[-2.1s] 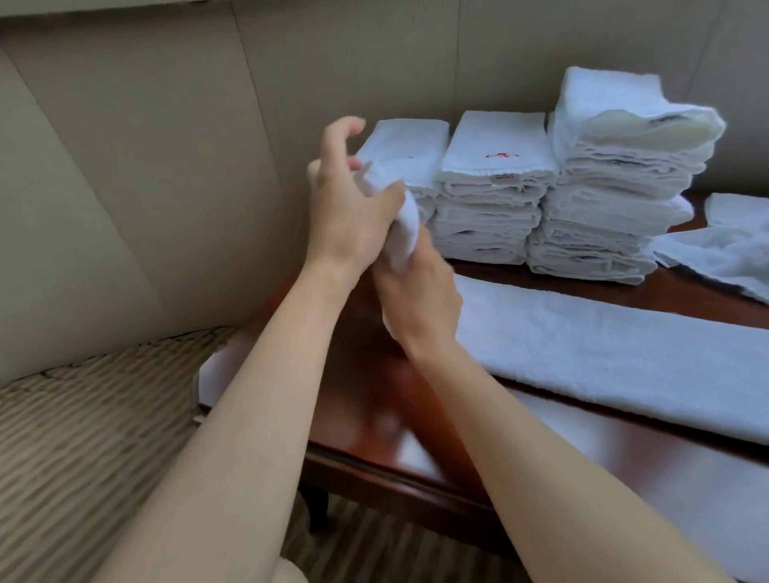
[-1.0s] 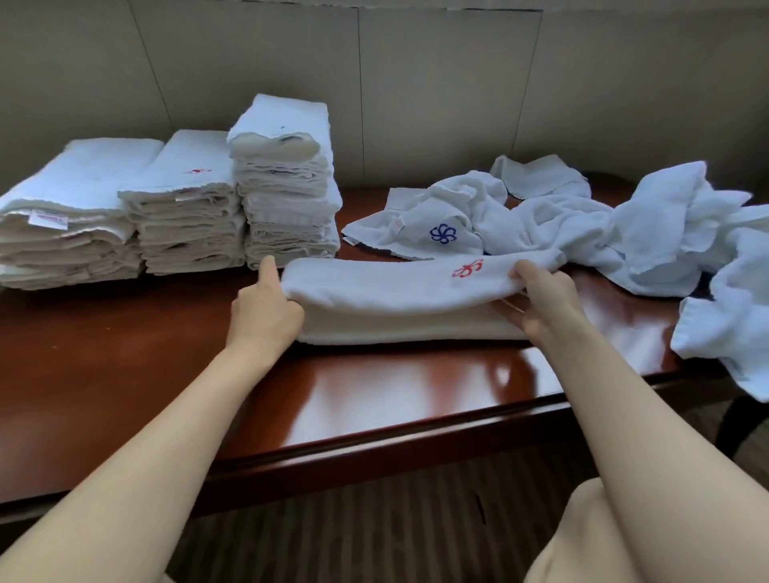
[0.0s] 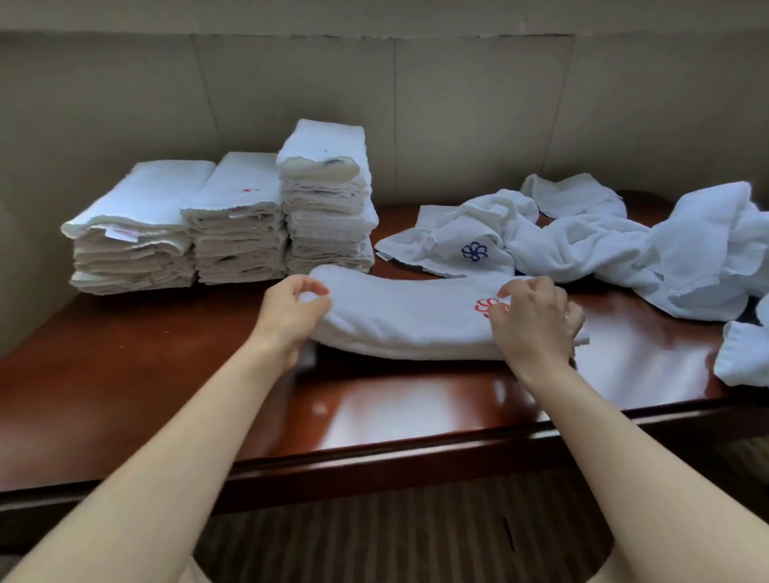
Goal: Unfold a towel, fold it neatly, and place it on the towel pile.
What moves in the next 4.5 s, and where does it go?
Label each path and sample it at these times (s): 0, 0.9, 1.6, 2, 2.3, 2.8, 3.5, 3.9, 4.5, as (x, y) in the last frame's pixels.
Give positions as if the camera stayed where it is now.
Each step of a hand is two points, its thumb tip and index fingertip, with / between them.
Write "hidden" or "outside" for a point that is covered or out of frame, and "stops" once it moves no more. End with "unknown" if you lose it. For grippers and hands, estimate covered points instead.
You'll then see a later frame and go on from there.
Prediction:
white towel with red flower logo: (427, 317) (151, 175) (133, 169) (162, 190) (164, 189) (154, 181) (143, 182) stops
white towel with blue flower logo: (463, 238) (463, 238) (463, 238) (463, 238) (463, 238) (463, 238) (463, 238) (457, 267) (420, 302)
left hand: (327, 300)/(326, 287) outside (40, 171)/(65, 170) (107, 191)/(116, 203) outside (107, 200)/(122, 191) (397, 286)/(396, 281) (411, 276)/(413, 252) (347, 334)/(366, 315)
right hand: (501, 303)/(501, 291) outside outside (164, 137)/(193, 136) (178, 168)/(192, 174) (155, 201)/(169, 215) (448, 285)/(459, 270) (461, 276)/(461, 279) (358, 346)/(343, 348)

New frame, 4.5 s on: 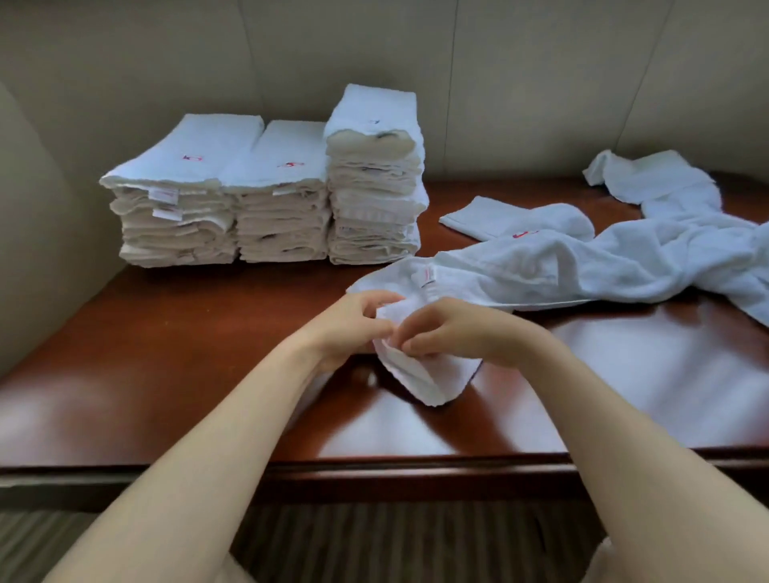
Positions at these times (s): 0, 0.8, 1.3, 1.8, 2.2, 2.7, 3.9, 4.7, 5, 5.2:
white towel with blue flower logo: (463, 288) (369, 286) (306, 286) (304, 295) (310, 317) (313, 331) (349, 333) (336, 325) (354, 244) (367, 285)
crumpled white towel with red mark: (643, 258) (573, 271) (620, 272) (572, 288) (572, 288) (618, 277) (604, 239) stops
left hand: (394, 332)/(416, 313) (362, 298)/(359, 262) (292, 278)/(306, 268) (357, 299)/(349, 271) (343, 355)/(347, 307) (417, 353)/(433, 290) (408, 363)/(420, 334) (269, 338)/(276, 312) (222, 233)/(246, 231) (262, 288)/(260, 275)
right hand: (407, 348)/(391, 350) (417, 302)/(413, 289) (522, 282)/(527, 274) (478, 273)/(471, 260) (403, 318)/(390, 291) (510, 291)/(511, 282) (471, 347)/(456, 295) (383, 307)/(389, 292) (432, 255)/(430, 248) (414, 290)/(413, 282)

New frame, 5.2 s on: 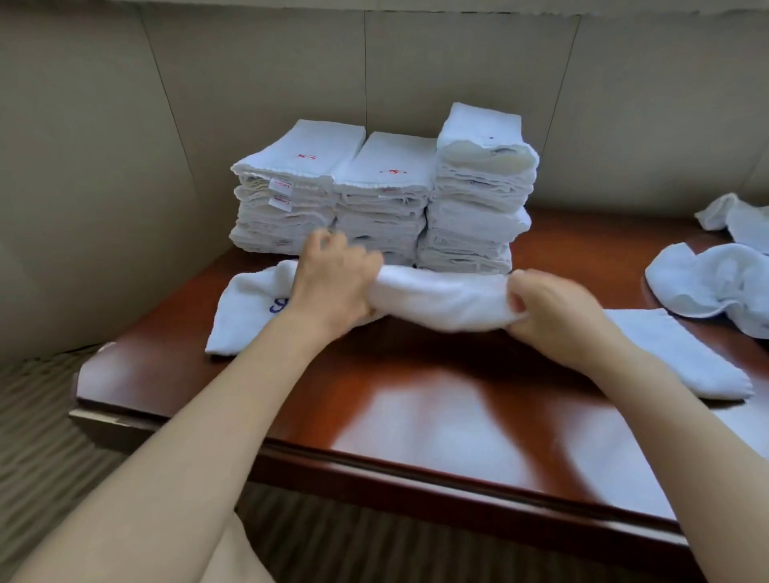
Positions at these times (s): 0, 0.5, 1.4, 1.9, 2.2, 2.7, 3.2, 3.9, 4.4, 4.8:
white towel with blue flower logo: (439, 301) (446, 348) (368, 368) (339, 387) (326, 345) (392, 364) (369, 353) (403, 406) (403, 394) (409, 372)
left hand: (363, 283)/(363, 271) (313, 293)/(275, 275) (143, 302)/(72, 283) (149, 272)/(151, 278) (89, 324)/(35, 286) (406, 315)/(403, 323) (486, 353)/(477, 349) (439, 310)/(444, 306) (431, 304)/(424, 281) (467, 294)/(463, 292)
right hand: (517, 310)/(518, 301) (412, 345)/(441, 361) (259, 300)/(313, 325) (260, 313)/(273, 324) (263, 268)/(279, 237) (434, 287)/(451, 318) (593, 364)/(594, 331) (646, 343)/(643, 337) (661, 333)/(655, 320) (675, 318)/(657, 306)

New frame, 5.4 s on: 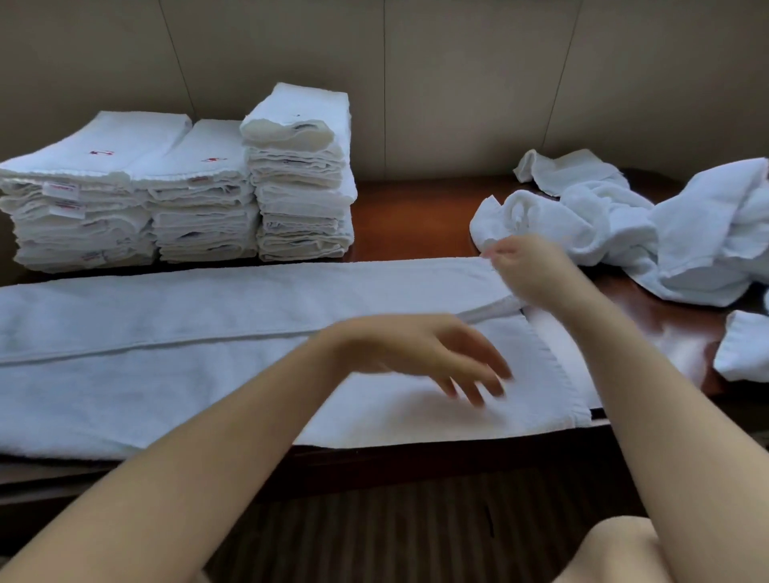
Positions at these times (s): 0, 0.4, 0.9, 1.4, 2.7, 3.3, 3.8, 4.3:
white towel with blue flower logo: (270, 361) (261, 363) (304, 344) (237, 347) (210, 367) (250, 356) (250, 360) (270, 366)
left hand: (492, 372)/(510, 376) (333, 322)/(329, 294) outside outside outside outside (277, 308)/(286, 273) (397, 323)/(398, 323)
right hand: (502, 251)/(487, 258) (407, 309)/(429, 312) (90, 362)/(100, 369) (50, 370)/(70, 364) (6, 348)/(23, 329) (40, 343)/(67, 324) (284, 319)/(302, 294) (482, 286)/(481, 287)

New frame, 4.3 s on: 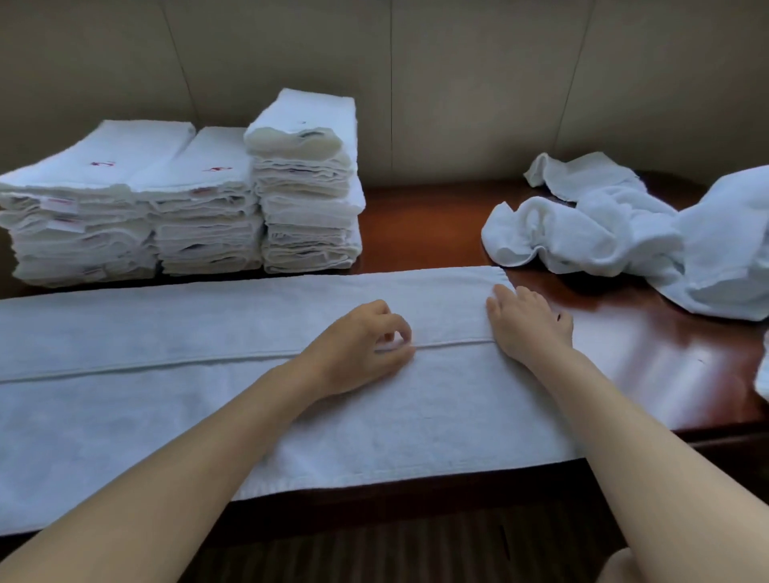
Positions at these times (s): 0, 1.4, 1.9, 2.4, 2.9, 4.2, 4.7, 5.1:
white towel with blue flower logo: (276, 385) (282, 384) (272, 363) (209, 296) (253, 312) (262, 313) (294, 312) (294, 312)
left hand: (410, 341)/(410, 340) (26, 493)/(63, 444) outside/(15, 421) outside outside/(1, 286) (314, 255)/(303, 258) (249, 303)/(239, 282) (163, 294)/(167, 288)
right hand: (498, 298)/(497, 299) (58, 522)/(37, 471) (159, 414)/(127, 404) (244, 246)/(222, 238) (244, 282)/(246, 276) (478, 256)/(472, 240) (275, 288)/(268, 286) (252, 286)/(251, 289)

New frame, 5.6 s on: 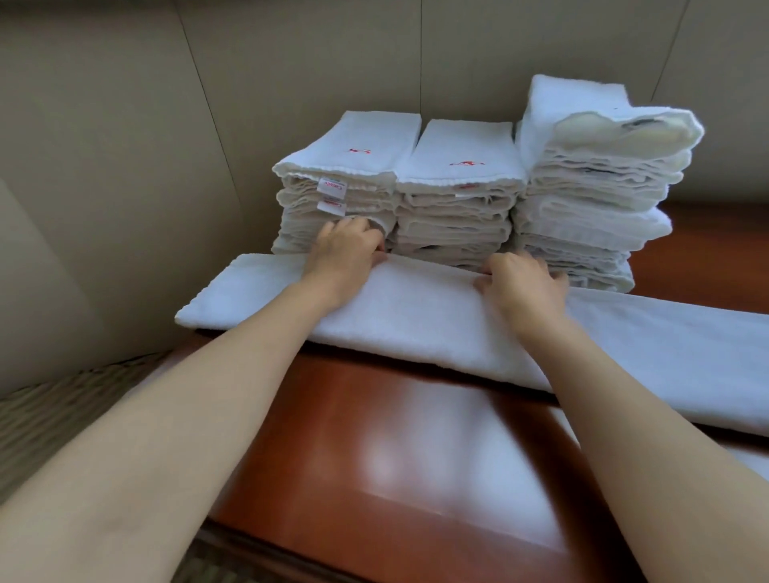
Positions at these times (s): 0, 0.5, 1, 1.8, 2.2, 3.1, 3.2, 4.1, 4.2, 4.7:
white towel with blue flower logo: (505, 331) (479, 336) (467, 336) (726, 317) (726, 360) (682, 371) (684, 373) (746, 381) (728, 375) (764, 393)
left hand: (380, 249)/(377, 246) (343, 303)/(343, 280) (232, 291)/(187, 295) (759, 289)/(685, 202) (575, 352)/(570, 318) (482, 370)/(516, 314) (494, 363)/(531, 308) (497, 291)/(498, 291) (479, 283)/(481, 285) (531, 277)/(528, 280)
right hand: (491, 282)/(490, 283) (389, 297)/(384, 296) (344, 317)/(346, 303) outside outside outside outside (495, 372)/(516, 411) (497, 382)/(529, 431) (654, 283)/(659, 333)

